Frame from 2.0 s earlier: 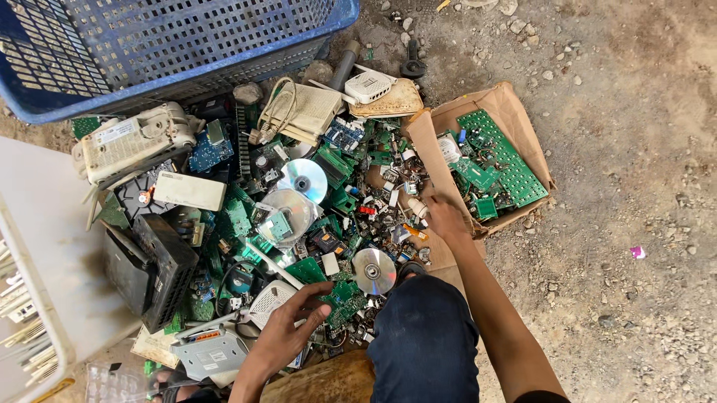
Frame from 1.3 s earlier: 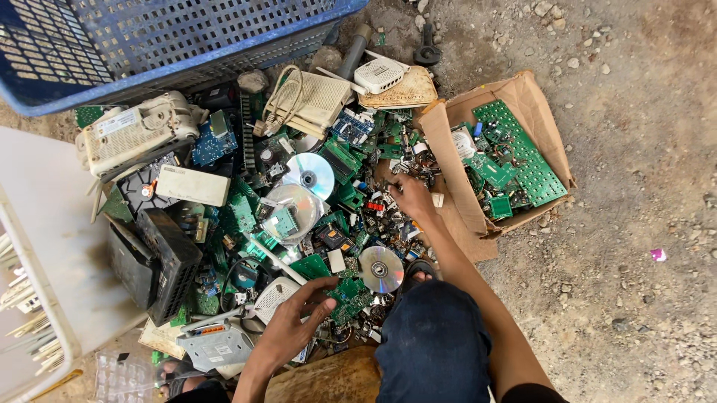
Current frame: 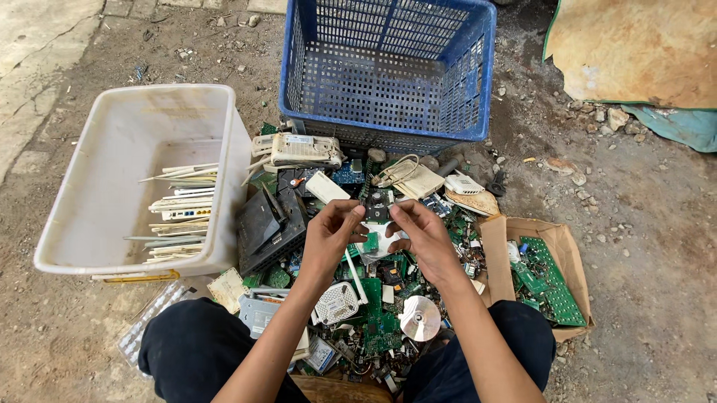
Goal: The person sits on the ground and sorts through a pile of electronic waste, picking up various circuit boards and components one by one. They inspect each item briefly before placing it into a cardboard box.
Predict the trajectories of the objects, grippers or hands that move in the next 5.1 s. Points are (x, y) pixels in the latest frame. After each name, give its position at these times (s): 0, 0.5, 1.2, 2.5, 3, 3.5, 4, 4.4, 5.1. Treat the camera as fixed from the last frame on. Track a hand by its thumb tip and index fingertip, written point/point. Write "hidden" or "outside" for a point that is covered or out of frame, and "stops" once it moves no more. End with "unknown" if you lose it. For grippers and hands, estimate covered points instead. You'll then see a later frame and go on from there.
black optical pickup unit: (379, 208) (382, 208) (383, 204) (459, 224) (574, 305) (547, 312) (547, 312) (547, 312) hidden
small metal and green module with blue connector: hidden hidden hidden hidden hidden (472, 270) (472, 270) (471, 270) (412, 211)
left hand: (361, 207)/(362, 203) (365, 209)/(369, 195) (366, 220)/(366, 195) (385, 240)/(389, 214) (381, 287)/(381, 276) (390, 312)/(388, 306) (397, 311)/(395, 306) (401, 304)/(397, 298) (384, 221)/(385, 206)
right hand: (393, 208)/(388, 213) (397, 212)/(397, 208) (398, 219)/(402, 209) (468, 231)/(472, 205) (565, 292)/(563, 290) (561, 313)/(565, 308) (472, 282)/(480, 275) (461, 277)/(477, 268) (420, 221)/(407, 192)

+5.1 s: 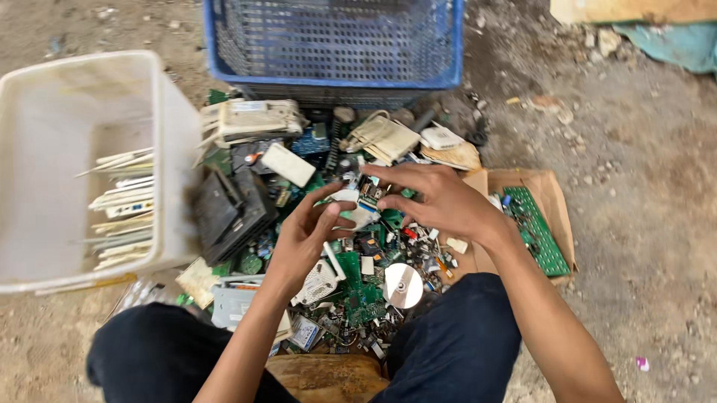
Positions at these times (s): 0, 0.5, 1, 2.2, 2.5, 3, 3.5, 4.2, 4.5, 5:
small metal and green module with blue connector: (367, 193) (310, 199) (316, 200) (318, 193) (320, 195) (320, 196) (322, 200) (541, 223) (537, 243) (516, 254)
left hand: (337, 207)/(341, 185) (290, 206)/(292, 185) (295, 210)/(295, 190) (294, 215)/(289, 184) (294, 216)/(288, 186) (294, 217)/(288, 189) (296, 222)/(289, 192) (359, 234)/(355, 213) (367, 264)/(367, 255) (372, 276)/(370, 270)
right hand: (377, 205)/(361, 169) (334, 215)/(329, 189) (344, 201)/(337, 192) (346, 202)/(347, 182) (346, 204)/(348, 186) (345, 206)/(348, 187) (346, 209)/(348, 190) (556, 231)/(554, 222) (545, 248)/(546, 242) (530, 263)/(529, 259)

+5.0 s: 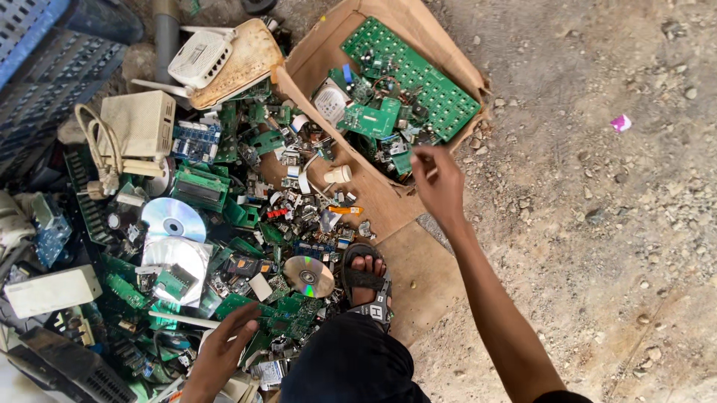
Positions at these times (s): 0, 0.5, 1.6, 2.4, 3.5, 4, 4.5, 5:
silver optical pickup with gray ribbon: hidden (301, 167) outside outside outside outside outside outside
left hand: (254, 325)/(258, 305) (245, 335)/(253, 314) outside outside outside outside outside outside
right hand: (415, 156)/(411, 152) (296, 173)/(299, 162) outside outside outside outside outside outside

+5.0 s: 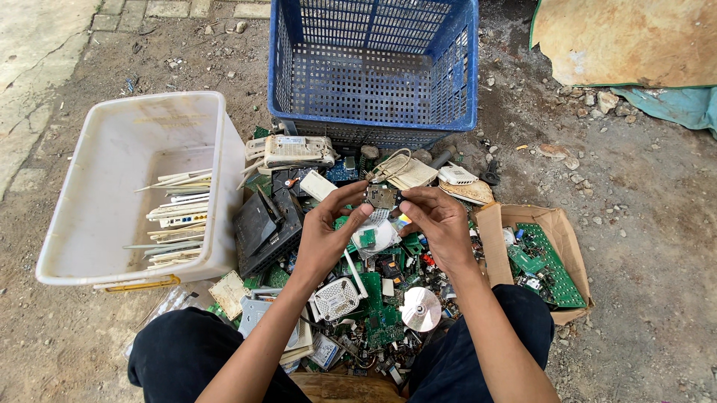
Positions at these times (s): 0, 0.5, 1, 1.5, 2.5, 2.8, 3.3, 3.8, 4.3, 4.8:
silver optical pickup with gray ribbon: (382, 199) (382, 197) (379, 197) (476, 204) (548, 280) stops
black plastic lens assembly: hidden hidden hidden hidden (481, 252) (481, 252) (474, 246) (452, 186) (375, 190) (369, 195)
left hand: (373, 208)/(367, 180) (366, 205)/(364, 186) (368, 208)/(364, 186) (373, 223)/(372, 196) (400, 297)/(398, 295) (402, 297)/(400, 295) (401, 288)/(398, 286) (408, 209)/(407, 207) (360, 189)/(365, 185) (354, 188)/(360, 181)
right hand: (404, 205)/(405, 193) (401, 208)/(404, 192) (402, 210)/(403, 195) (502, 212)/(506, 201) (564, 291)/(567, 293) (474, 268)/(478, 260) (479, 250)/(477, 242) (460, 184)/(455, 187) (389, 190)/(384, 194) (385, 203)/(383, 206)

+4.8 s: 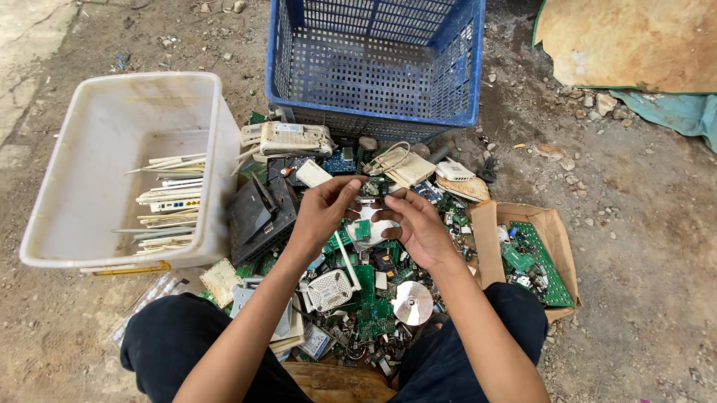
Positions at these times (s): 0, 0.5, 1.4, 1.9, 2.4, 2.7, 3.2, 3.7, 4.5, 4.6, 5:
black plastic lens assembly: (373, 190) (375, 191) (380, 183) (383, 183) (381, 186) (394, 189) (563, 238) (540, 296) stops
left hand: (358, 182)/(364, 176) (362, 186)/(361, 174) (367, 184)/(369, 166) (370, 193)/(367, 172) (370, 195)/(368, 176) (376, 205)/(375, 183) (398, 248)/(395, 227) (399, 289)/(398, 284) (399, 284)/(394, 286) (395, 283)/(392, 282) (390, 272)/(388, 265)
right hand: (388, 198)/(386, 202) (388, 194)/(384, 198) (404, 187)/(395, 177) (397, 195)/(403, 170) (396, 197)/(403, 174) (407, 192)/(410, 173) (578, 245)/(576, 237) (539, 304)/(541, 303) (439, 278)/(442, 268) (437, 280)/(440, 270) (439, 270)/(451, 270)

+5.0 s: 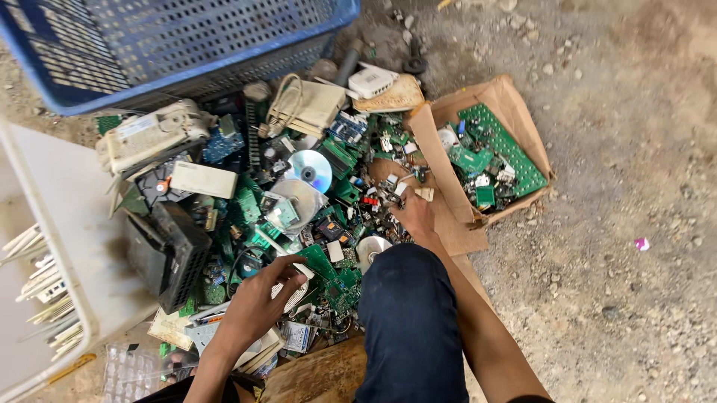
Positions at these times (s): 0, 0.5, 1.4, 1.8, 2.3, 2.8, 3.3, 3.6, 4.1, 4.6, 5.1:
optical pickup with white ribbon cable: (397, 204) (260, 192) (189, 223) (193, 223) (195, 225) (193, 230) (194, 231) (188, 234) (248, 242) (493, 180) (504, 176)
left hand: (304, 277)/(306, 262) (207, 240)/(223, 208) (141, 251)/(161, 231) (148, 253)/(163, 231) (150, 258)/(155, 236) (149, 268)/(139, 234) (150, 268)/(144, 236) (145, 265)/(157, 241) (195, 259)/(203, 229) (298, 248)/(301, 240) (323, 251)/(325, 248)
right hand: (391, 206)/(404, 200) (266, 213)/(269, 181) (223, 232)/(218, 210) (225, 230)/(219, 206) (220, 227)/(212, 207) (220, 228)/(215, 188) (221, 231)/(213, 196) (214, 247)/(204, 233) (280, 241)/(269, 223) (508, 177)/(503, 172) (512, 189)/(513, 186)

